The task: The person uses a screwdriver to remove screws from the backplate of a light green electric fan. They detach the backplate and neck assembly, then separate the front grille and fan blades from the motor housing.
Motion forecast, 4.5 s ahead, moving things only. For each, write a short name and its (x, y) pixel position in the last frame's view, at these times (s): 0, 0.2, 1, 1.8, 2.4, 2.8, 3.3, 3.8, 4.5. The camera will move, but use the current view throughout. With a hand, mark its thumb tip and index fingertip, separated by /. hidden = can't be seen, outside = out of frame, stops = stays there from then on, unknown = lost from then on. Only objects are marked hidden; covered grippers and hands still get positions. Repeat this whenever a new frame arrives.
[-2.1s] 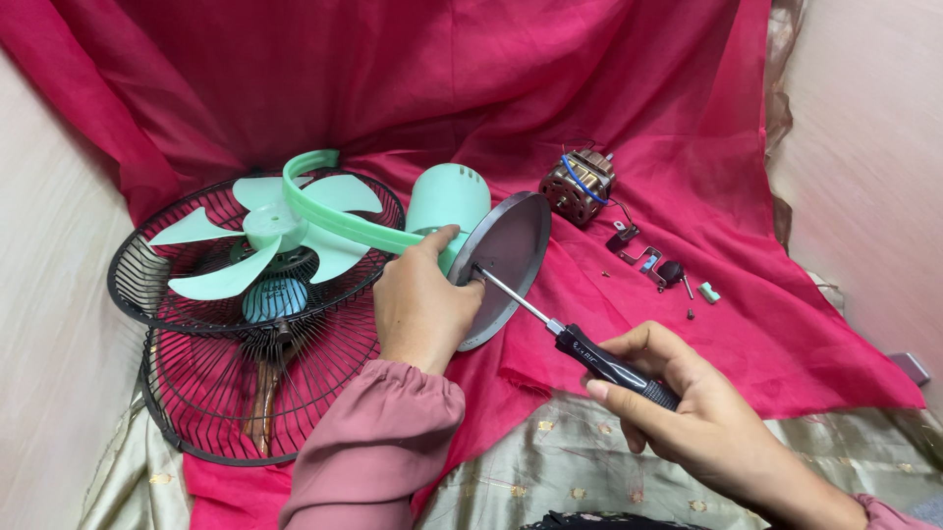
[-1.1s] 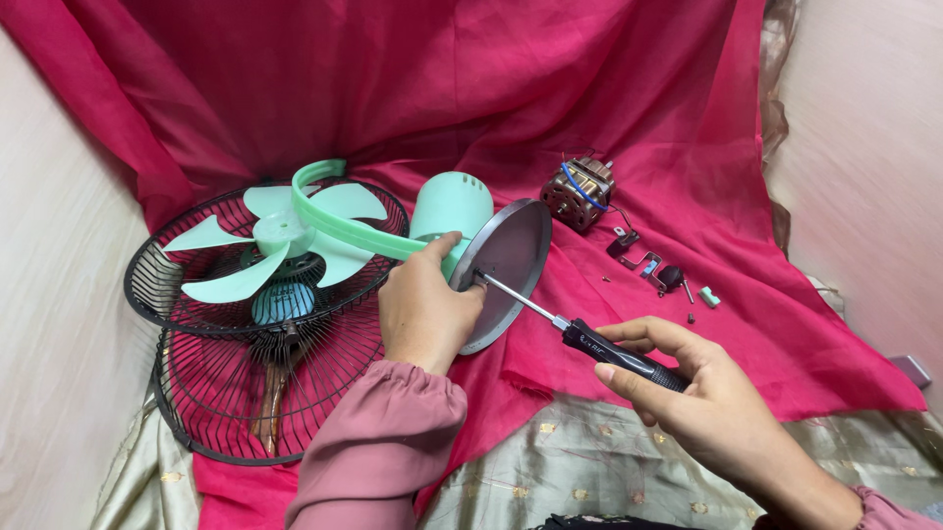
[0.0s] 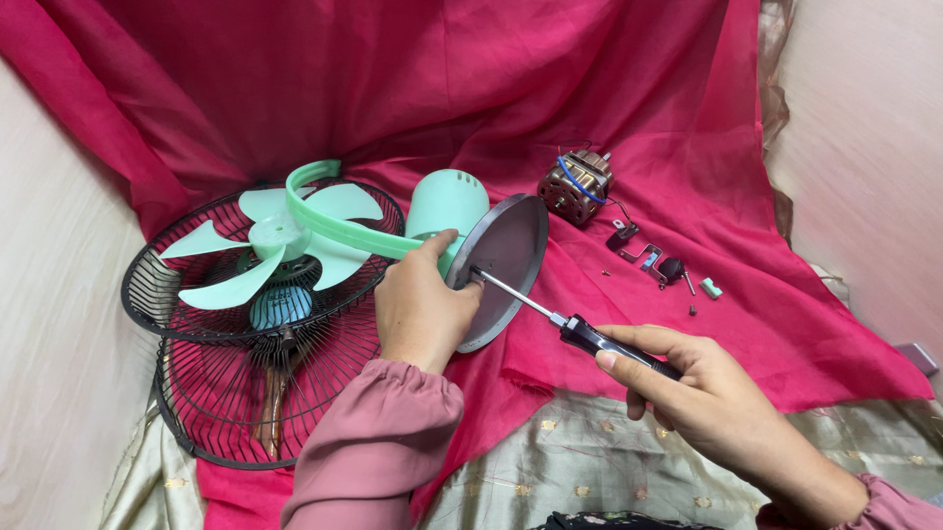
black-handled screwdriver: (585, 336) (583, 333) (582, 328) (594, 325) (621, 252) (579, 259) (574, 260) (573, 260) (559, 277)
green curved fan stand with round metal base: (463, 259) (463, 260) (459, 260) (457, 257) (422, 184) (412, 182) (412, 186) (414, 189) (413, 204)
left hand: (478, 282)/(448, 232) (479, 283)/(449, 232) (478, 284)/(450, 232) (476, 279)/(448, 231) (431, 195)/(394, 140) (419, 186)/(387, 130) (415, 186)/(396, 137) (413, 175)/(403, 147) (419, 189)/(405, 165)
right hand: (605, 360)/(591, 341) (615, 345)/(605, 364) (625, 357)/(609, 341) (649, 299)/(606, 336) (658, 305)/(653, 246) (610, 310)/(600, 246) (616, 290)/(601, 255) (619, 288)/(596, 258) (598, 324)/(594, 269)

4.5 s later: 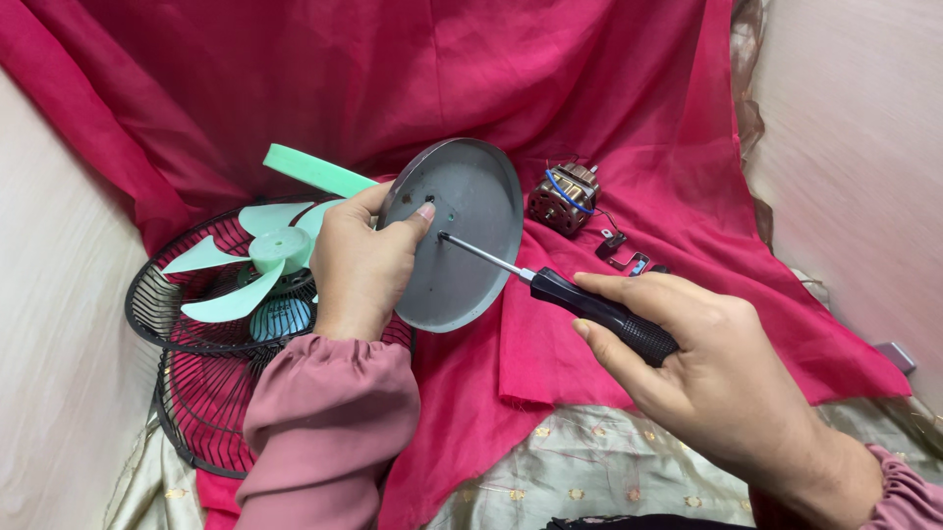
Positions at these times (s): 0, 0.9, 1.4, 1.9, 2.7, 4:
black-handled screwdriver: (558, 290) (539, 310) (581, 294) (686, 261) (637, 309) (627, 314)
green curved fan stand with round metal base: (421, 225) (414, 228) (420, 238) (507, 247) (514, 295) (486, 325)
left hand: (427, 212)/(414, 190) (420, 217)/(409, 198) (426, 224)/(422, 198) (482, 306)/(545, 257) (511, 335)/(509, 317) (500, 347)/(490, 310)
right hand: (596, 335)/(592, 283) (590, 368)/(576, 316) (599, 348)/(616, 359) (688, 243)/(665, 282) (578, 329)/(594, 330) (608, 357)/(608, 358)

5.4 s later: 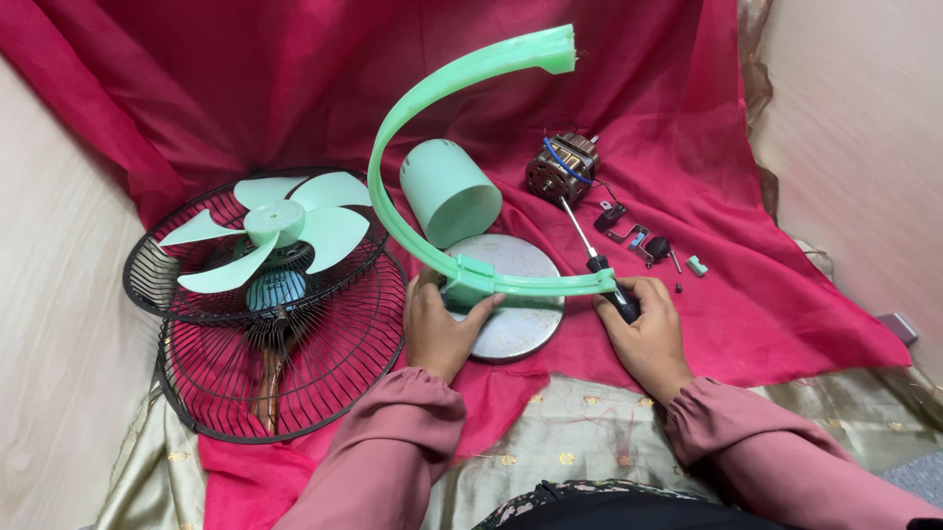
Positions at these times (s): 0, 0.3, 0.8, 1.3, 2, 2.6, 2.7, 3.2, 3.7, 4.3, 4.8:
black-handled screwdriver: (600, 265) (602, 264) (588, 255) (576, 265) (550, 263) stops
right hand: (599, 299)/(616, 286) (605, 296)/(615, 281) (602, 298)/(617, 254) (601, 303)/(590, 256) (590, 296)/(581, 286) (571, 307)/(570, 283) (544, 307)/(542, 279) (507, 298)/(503, 272) (513, 300)/(500, 271) (493, 284)/(503, 288) (497, 284)/(519, 301)

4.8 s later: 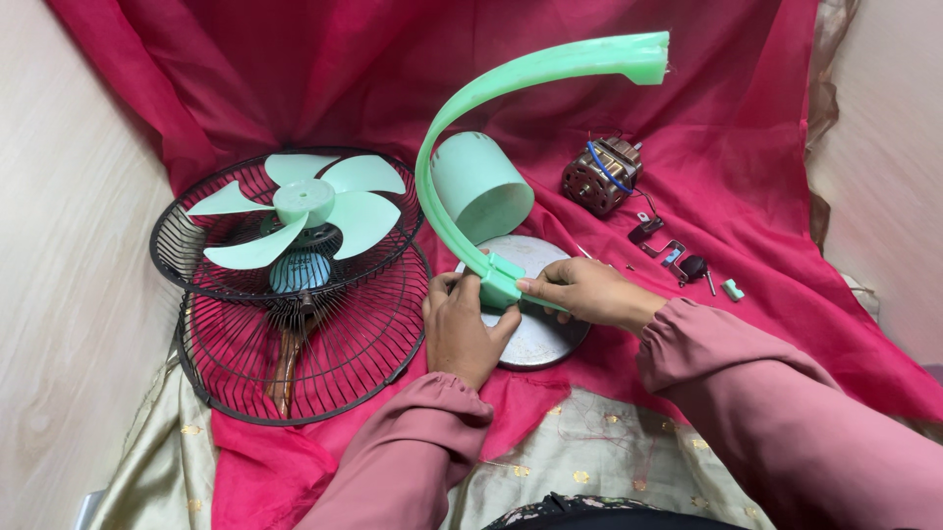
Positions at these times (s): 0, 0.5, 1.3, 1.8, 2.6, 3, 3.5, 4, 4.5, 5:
left hand: (516, 309)/(484, 253) (516, 308)/(482, 256) (514, 311)/(483, 256) (519, 312)/(488, 267) (520, 312)/(485, 269) (523, 312)/(485, 278) (520, 309)/(485, 257) stops
right hand: (521, 287)/(541, 306) (524, 292)/(534, 309) (524, 298)/(569, 322) (529, 298)/(581, 328) (528, 303)/(531, 295) (529, 302)/(535, 285) (524, 305)/(525, 268) (559, 310)/(564, 294) (553, 308)/(566, 295) (549, 310)/(561, 306)

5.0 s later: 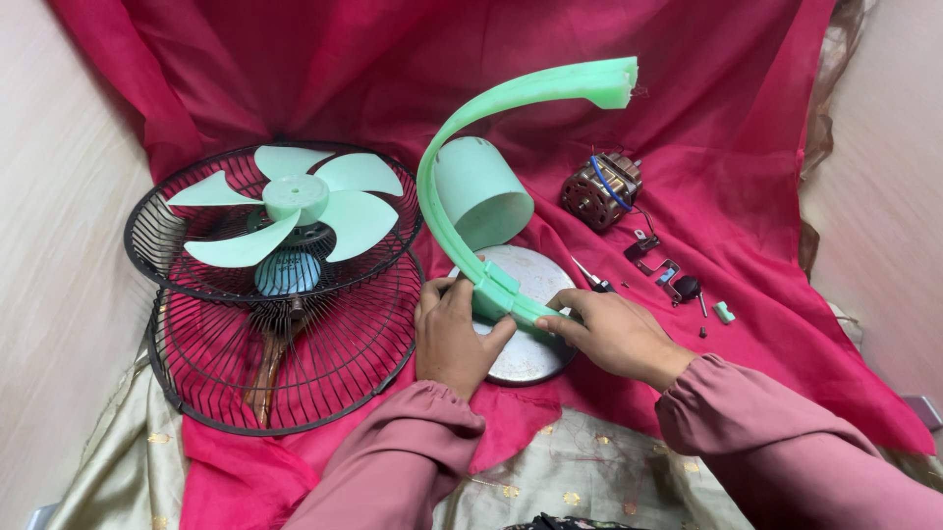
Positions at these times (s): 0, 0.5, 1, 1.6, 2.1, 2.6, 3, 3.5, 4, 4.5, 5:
left hand: (509, 320)/(480, 263) (509, 321)/(479, 264) (510, 321)/(479, 265) (512, 324)/(478, 270) (513, 325)/(482, 266) (505, 318)/(478, 281) (510, 317)/(479, 280) (527, 322)/(479, 268) (520, 298)/(478, 262) (449, 291)/(421, 273) (211, 261)/(192, 291)
right hand: (540, 323)/(551, 319) (538, 320)/(550, 319) (520, 329)/(528, 302) (519, 318)/(520, 289) (519, 319)/(534, 318) (592, 307)/(603, 281) (660, 296)/(661, 290) (655, 294)/(651, 289) (618, 322)/(614, 301) (650, 284)/(657, 261) (611, 291)/(608, 275)

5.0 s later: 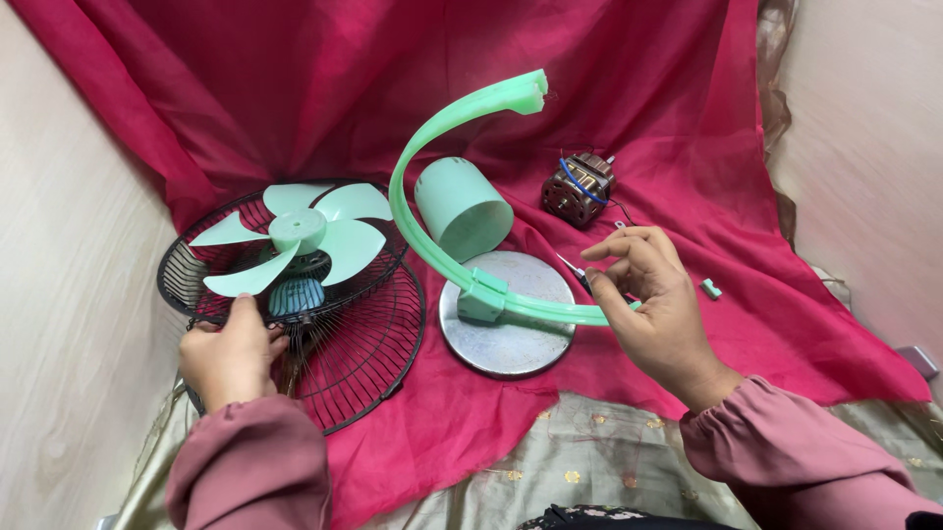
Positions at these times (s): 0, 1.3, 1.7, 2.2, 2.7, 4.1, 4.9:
green curved fan stand with round metal base: (483, 296) (483, 296) (483, 296) (483, 296) (483, 296) (343, 118) (272, 241)
black fan grille with open centre hub: (286, 256) (225, 174) (207, 142) outside (535, 85) (704, 140) (581, 236)
light green five-blade fan propeller: (298, 230) (350, 258) stops
left hand: (237, 299)/(224, 329) (97, 202)/(74, 125) (129, 164)/(133, 97) outside (615, 127)/(681, 91) (242, 69)/(254, 108) (209, 226)/(207, 237)
right hand: (593, 277)/(588, 261) (601, 277)/(595, 264) (618, 242)/(613, 229) (715, 43)/(589, 97) (702, 105)/(671, 107) (831, 211)/(809, 192) (701, 281)/(673, 264)

